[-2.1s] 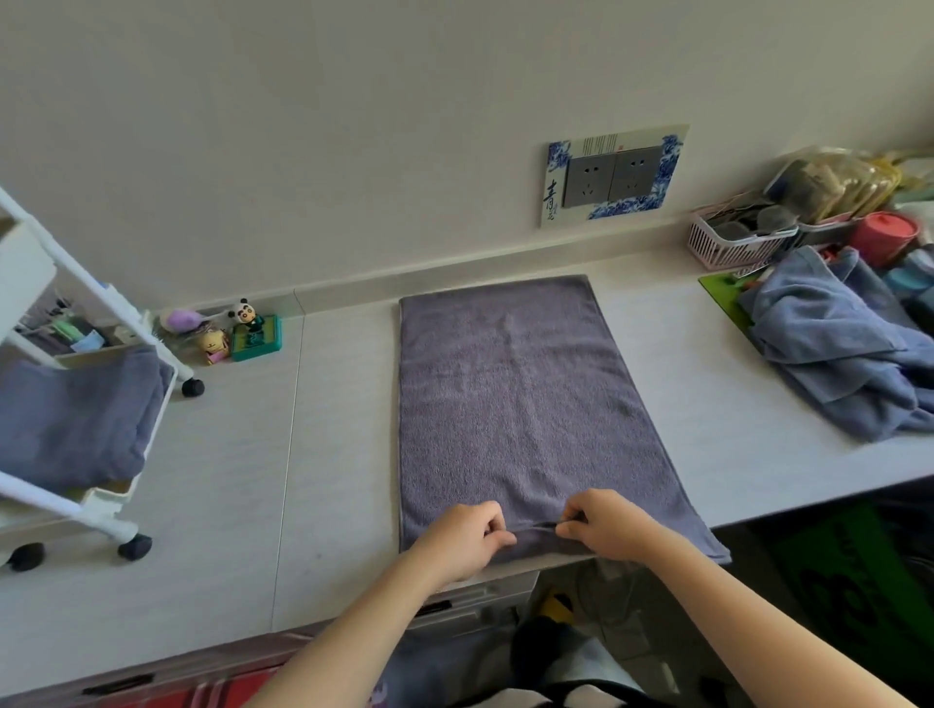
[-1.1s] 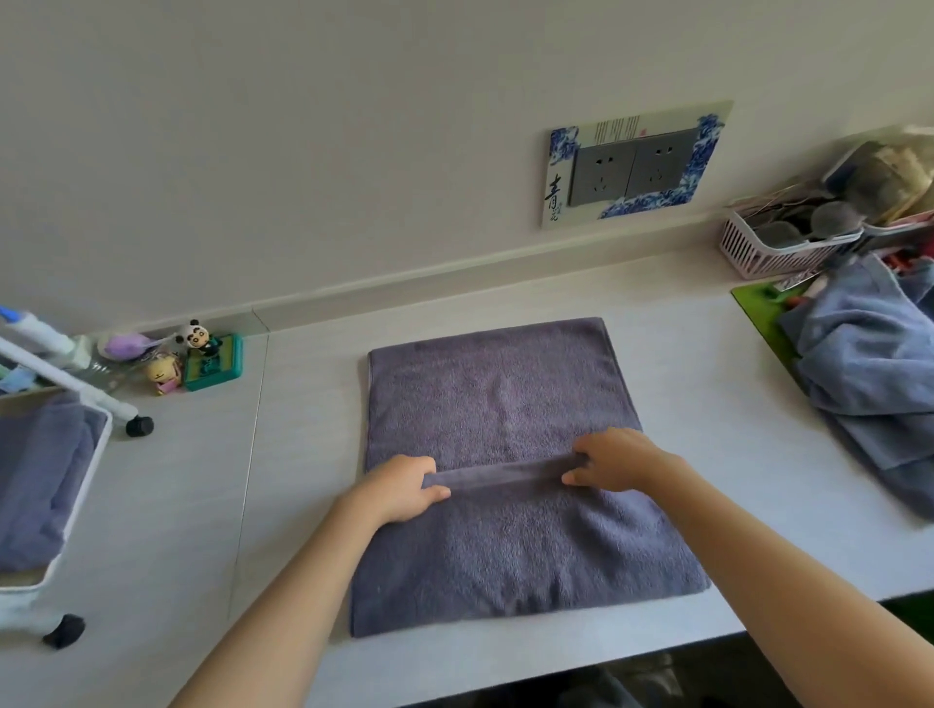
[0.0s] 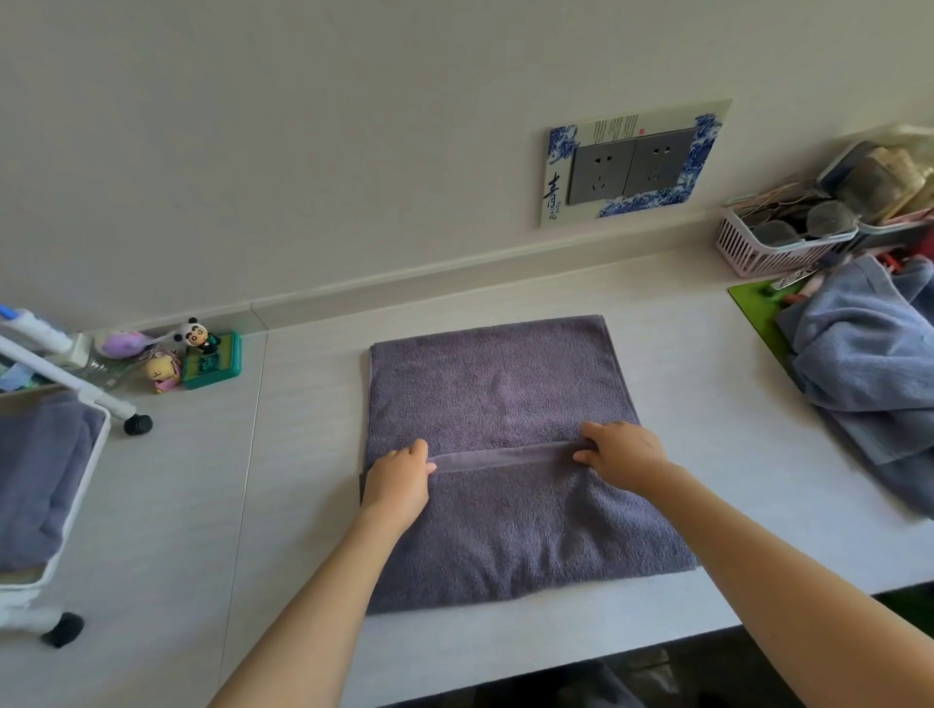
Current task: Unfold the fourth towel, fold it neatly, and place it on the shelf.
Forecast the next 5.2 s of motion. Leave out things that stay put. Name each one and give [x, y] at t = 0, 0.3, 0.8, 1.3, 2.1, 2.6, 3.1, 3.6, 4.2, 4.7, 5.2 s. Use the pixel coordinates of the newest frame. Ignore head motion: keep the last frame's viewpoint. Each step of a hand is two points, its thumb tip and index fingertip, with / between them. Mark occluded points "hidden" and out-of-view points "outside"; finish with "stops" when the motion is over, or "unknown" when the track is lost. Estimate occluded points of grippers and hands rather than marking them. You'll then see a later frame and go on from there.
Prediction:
purple-grey towel: [511, 460] [508, 461] [510, 456] [510, 456] [506, 460] [493, 525] [502, 474] [502, 466] [489, 463] [521, 455] [508, 443]
left hand: [428, 454]/[417, 453] [431, 458]/[420, 451] [499, 542]/[488, 488] [489, 588]/[490, 546] [482, 566]/[485, 554] [456, 588]/[439, 602] [451, 397]/[440, 420] [457, 408]/[429, 405] [417, 431]/[401, 412] [395, 450]/[356, 461] [434, 409]/[408, 407]
right hand: [574, 444]/[588, 437] [573, 444]/[587, 435] [547, 520]/[553, 489] [568, 557]/[561, 536] [549, 553]/[553, 543] [542, 570]/[566, 581] [497, 394]/[524, 412] [513, 396]/[532, 391] [547, 400]/[562, 376] [458, 430]/[466, 396] [492, 440]/[484, 424]

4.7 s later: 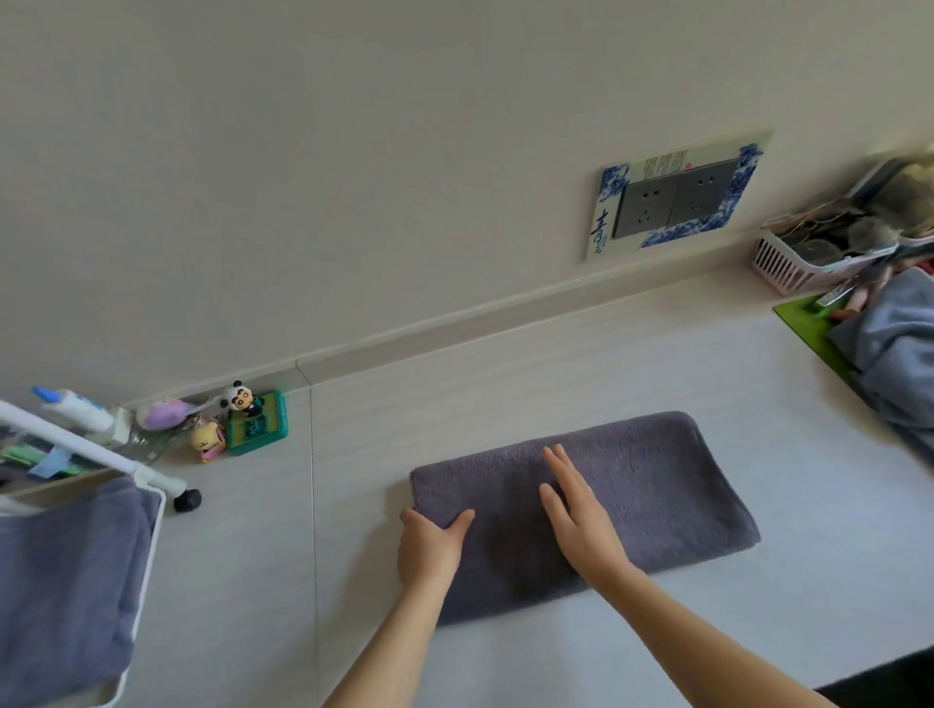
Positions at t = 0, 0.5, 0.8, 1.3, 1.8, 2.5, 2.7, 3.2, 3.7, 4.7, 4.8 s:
purple-grey towel: [606, 504] [613, 499] [651, 514] [654, 471] [691, 489] [668, 474] [668, 474] [658, 515] [459, 567] [9, 598] outside
left hand: [472, 508]/[429, 522] [533, 471]/[495, 466] [614, 429]/[566, 428] [720, 449]/[697, 433] [660, 440]/[654, 425] [674, 481]/[645, 439] [676, 479]/[648, 437] [635, 502]/[597, 501] [426, 573]/[409, 556] outside/[38, 616] outside/[10, 616]
right hand: [544, 485]/[544, 447] [583, 493]/[568, 475] [684, 455]/[644, 454] [761, 430]/[718, 452] [730, 488]/[722, 488] [705, 474]/[699, 431] [707, 476]/[705, 428] [680, 498]/[671, 490] [508, 549]/[491, 503] [103, 492]/[96, 485] [92, 485]/[94, 478]

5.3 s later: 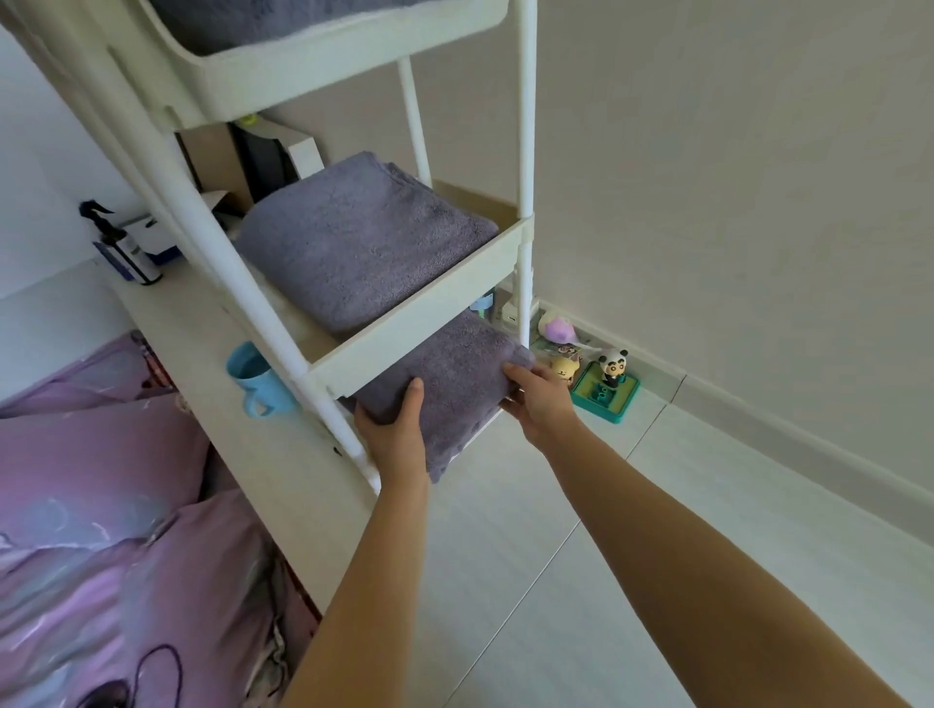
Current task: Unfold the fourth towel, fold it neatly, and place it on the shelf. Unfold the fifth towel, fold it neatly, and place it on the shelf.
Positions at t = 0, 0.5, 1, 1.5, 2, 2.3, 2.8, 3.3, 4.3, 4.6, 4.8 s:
purple-grey towel: [445, 382] [443, 382] [429, 362] stops
left hand: [418, 379]/[378, 388] [414, 385]/[360, 386] [465, 418]/[400, 395] [856, 553]/[877, 572] unknown
right hand: [499, 369]/[505, 366] [494, 365]/[508, 364] [533, 378]/[552, 368] outside unknown

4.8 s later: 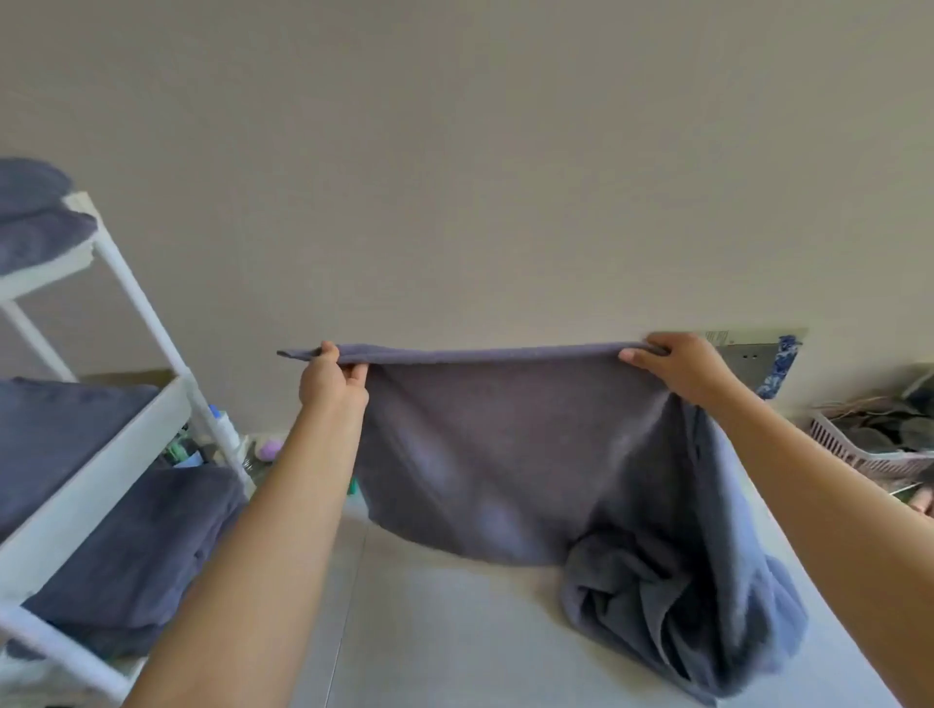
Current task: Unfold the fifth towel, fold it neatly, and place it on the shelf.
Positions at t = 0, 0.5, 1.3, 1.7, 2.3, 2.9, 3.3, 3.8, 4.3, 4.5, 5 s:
blue-grey towel: [591, 474] [552, 478] [533, 562] [520, 596] [520, 596] [520, 596] [520, 596] [544, 609] [587, 594] [522, 613] [474, 599]
left hand: [336, 338]/[335, 338] [305, 514]/[308, 508] [355, 667]/[303, 622] [392, 653]/[365, 616] [424, 664]/[400, 624] [442, 588]/[421, 550] [525, 599]/[508, 554] [629, 610]/[612, 575] [563, 539]/[549, 511] [505, 506]/[494, 481] [546, 557]/[556, 549]
right hand: [618, 350]/[658, 369] [580, 474]/[621, 495] [523, 653]/[519, 652] [493, 635]/[496, 618] [483, 691]/[514, 630] [548, 569]/[563, 538] [634, 583]/[640, 561] [767, 586]/[772, 602] [664, 485]/[653, 501] [549, 524]/[541, 543] [604, 613]/[618, 619]

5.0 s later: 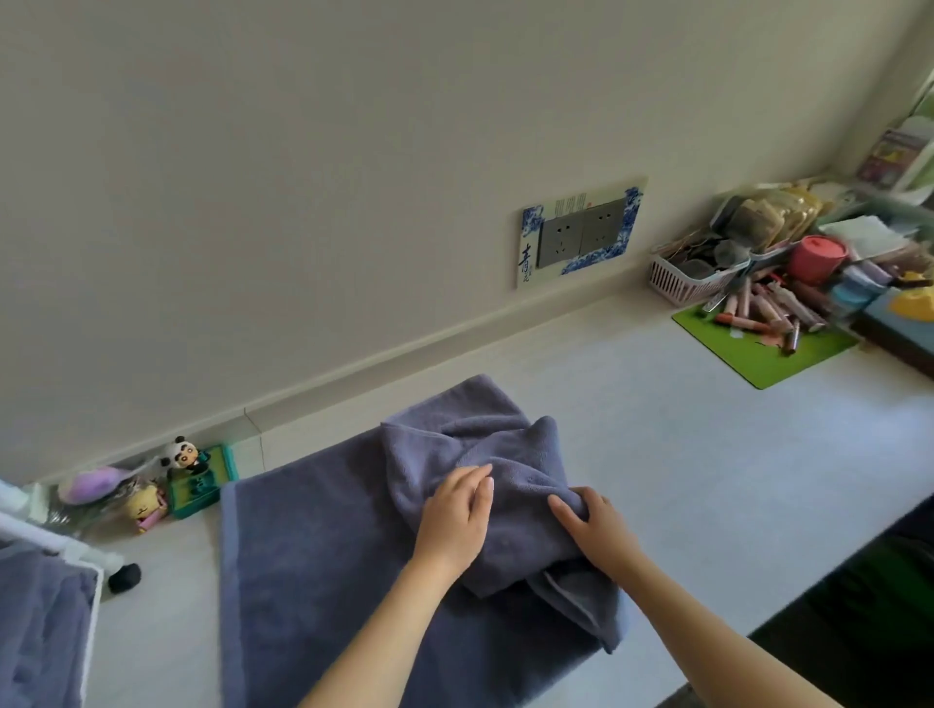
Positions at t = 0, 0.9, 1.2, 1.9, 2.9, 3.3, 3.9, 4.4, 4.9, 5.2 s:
blue-grey towel: [430, 547] [428, 570] [430, 584] [453, 534] [797, 355] outside outside [724, 379] [533, 508] [516, 529]
left hand: [487, 474]/[491, 460] [484, 432]/[479, 465] [473, 494]/[475, 510] [510, 397]/[532, 416] [750, 241]/[734, 250] [900, 185]/[875, 192] [876, 172]/[867, 184] [620, 200]/[617, 217] [317, 402]/[336, 413] [308, 604]/[366, 600]
right hand: [551, 499]/[560, 497] [536, 410]/[536, 421] [535, 481]/[534, 474] [535, 434]/[535, 442] [920, 309]/[912, 329] outside outside [731, 246]/[733, 286] [378, 468]/[386, 496] [343, 611]/[341, 640]

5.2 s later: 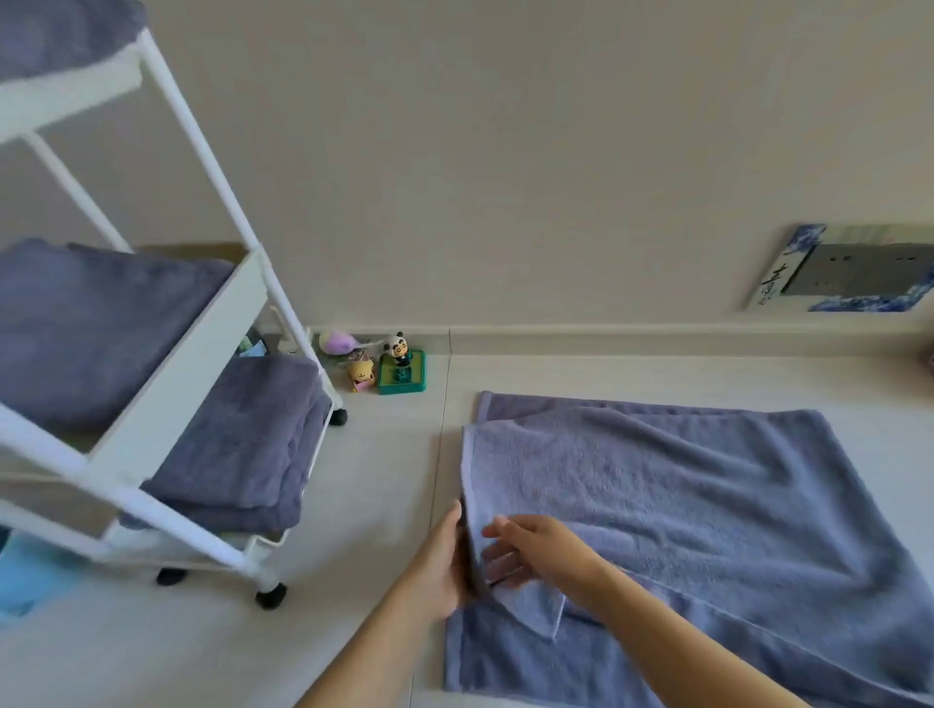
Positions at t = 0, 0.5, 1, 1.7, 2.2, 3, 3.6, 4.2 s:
blue-grey towel: [679, 533] [687, 546] [679, 558] [667, 553] [669, 559] [675, 563] [673, 559] [668, 549]
left hand: [462, 500]/[506, 524] [482, 562]/[488, 566] [493, 476]/[501, 484] [460, 563]/[459, 577] [475, 593]/[459, 577] [462, 576]/[457, 576] [466, 599]/[454, 557] [519, 613]/[518, 578]
right hand: [495, 519]/[485, 540] [595, 572]/[590, 557] [704, 530]/[710, 566] [641, 648]/[665, 644] [644, 672]/[655, 617] [670, 666]/[679, 668] [647, 677]/[665, 679] [659, 602]/[670, 554]

